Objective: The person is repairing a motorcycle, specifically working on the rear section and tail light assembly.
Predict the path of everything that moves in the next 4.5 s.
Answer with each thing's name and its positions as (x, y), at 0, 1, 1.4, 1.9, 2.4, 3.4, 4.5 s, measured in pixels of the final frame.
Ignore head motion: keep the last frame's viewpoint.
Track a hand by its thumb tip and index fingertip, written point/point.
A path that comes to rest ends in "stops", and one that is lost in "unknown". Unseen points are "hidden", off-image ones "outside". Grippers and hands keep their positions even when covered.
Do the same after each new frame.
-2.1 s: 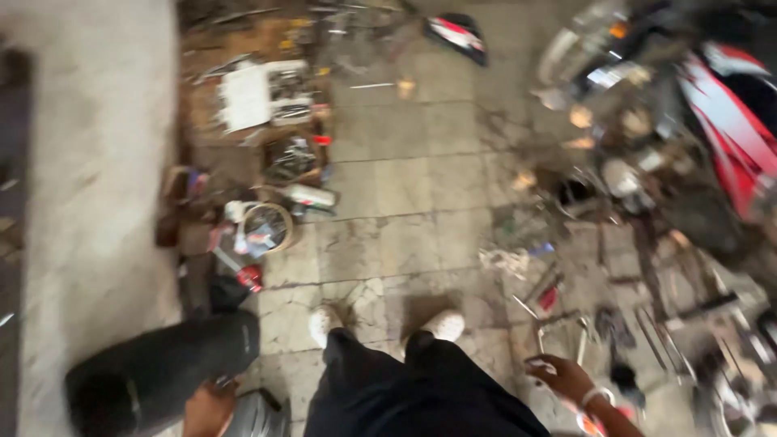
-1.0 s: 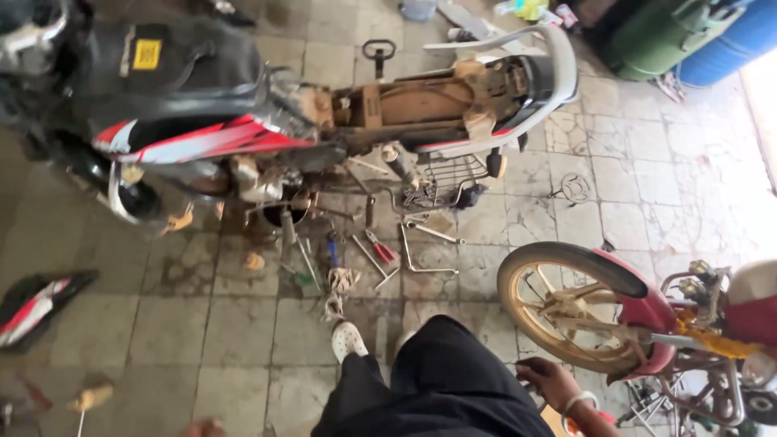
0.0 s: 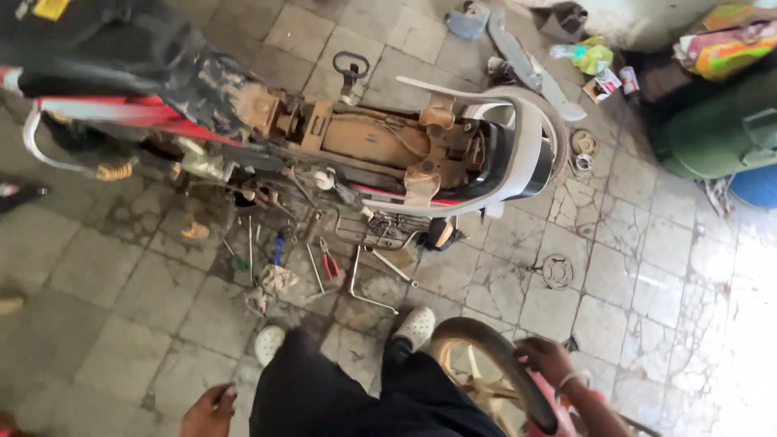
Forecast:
left hand: (234, 387)/(232, 387) (386, 233)/(377, 241) (428, 202)/(423, 216) (419, 204)/(410, 218) (387, 201)/(374, 219) (335, 174)/(330, 184) (337, 168)/(334, 185)
right hand: (519, 343)/(516, 343) (573, 170)/(574, 153) (549, 155)/(518, 115) (550, 141)/(514, 120) (541, 148)/(497, 129) (524, 146)/(476, 141) (355, 100)/(352, 101)

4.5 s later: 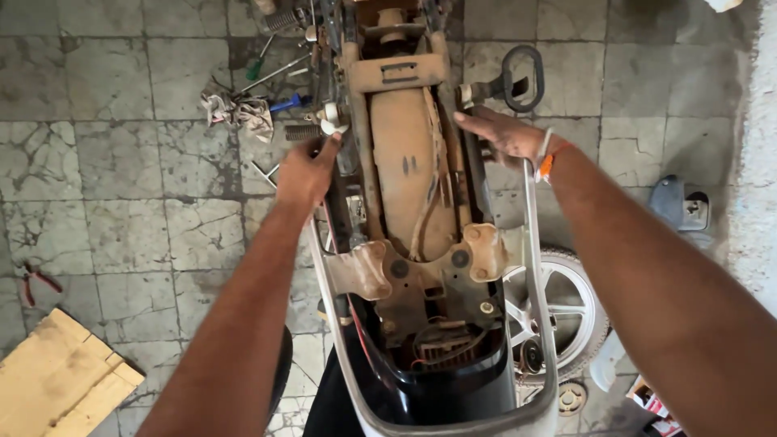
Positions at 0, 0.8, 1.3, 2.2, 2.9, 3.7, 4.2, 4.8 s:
black and red motorcycle tail cowl: (435, 379) (443, 383) (443, 384) (448, 417) outside outside outside outside
left hand: (336, 136)/(322, 142) (338, 139)/(325, 147) (339, 139)/(326, 148) (352, 171)/(354, 178) (334, 272)/(342, 265) (369, 333)/(354, 309) (375, 333)/(368, 324) (382, 398)/(374, 383)
right hand: (461, 115)/(469, 111) (467, 121)/(461, 118) (464, 120)/(467, 112) (479, 170)/(469, 171) (477, 235)/(469, 233) (481, 263)/(477, 251) (503, 277)/(491, 255) (509, 364)/(487, 366)

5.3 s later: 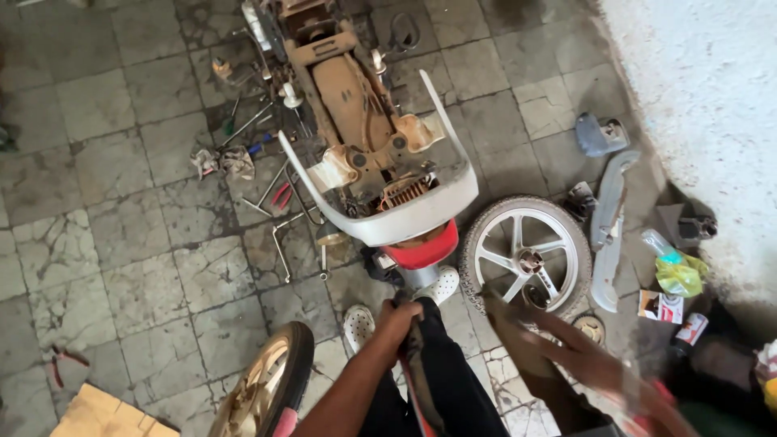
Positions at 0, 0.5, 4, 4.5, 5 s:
black and red motorcycle tail cowl: (540, 391) outside (569, 274) stops
left hand: (420, 310)/(407, 306) (536, 312)/(501, 276) unknown
right hand: (532, 341)/(518, 319) outside (441, 195)/(423, 204) (434, 198)/(423, 206) (424, 205)/(415, 208)

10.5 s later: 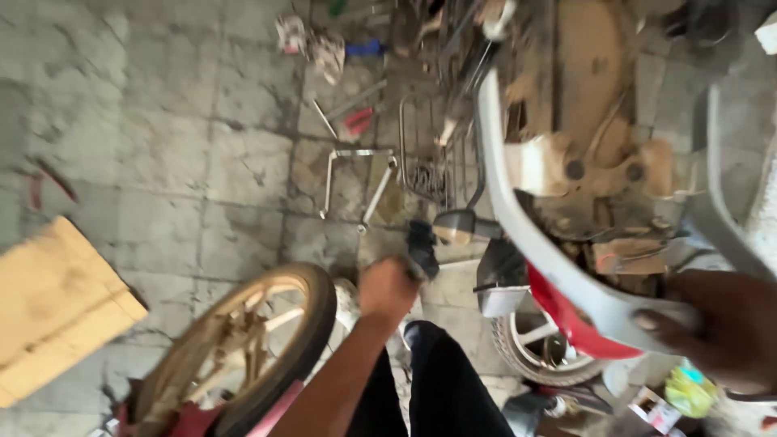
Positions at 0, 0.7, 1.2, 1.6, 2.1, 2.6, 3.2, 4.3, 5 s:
left hand: (420, 281)/(409, 274) (189, 394)/(178, 380) outside unknown
right hand: (649, 326)/(678, 327) (620, 300)/(629, 276) (403, 158)/(427, 149) unknown

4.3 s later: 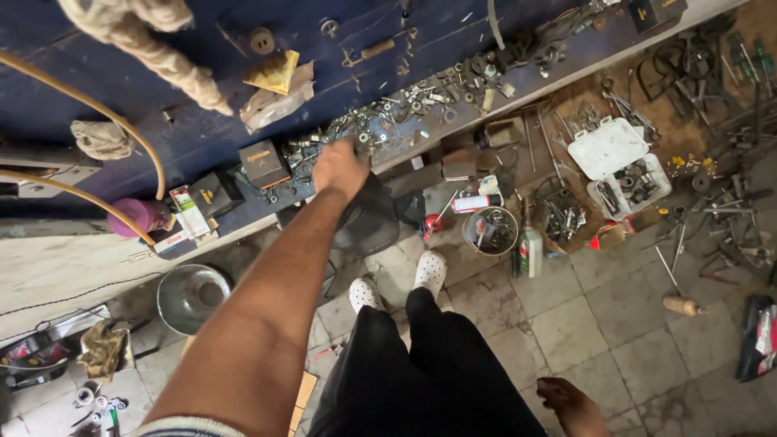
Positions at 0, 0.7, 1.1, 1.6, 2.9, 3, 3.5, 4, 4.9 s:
small metal bolt: hidden hidden hidden (485, 218) (449, 256) (450, 254) (456, 252) (438, 272) (427, 275)
left hand: (365, 150)/(357, 147) (392, 103)/(395, 100) (397, 109)/(379, 109) (484, 217)/(481, 212) (457, 274)/(455, 253) (455, 268)/(456, 247) (444, 267)/(441, 248) (446, 284)/(450, 264) (436, 287)/(436, 265)

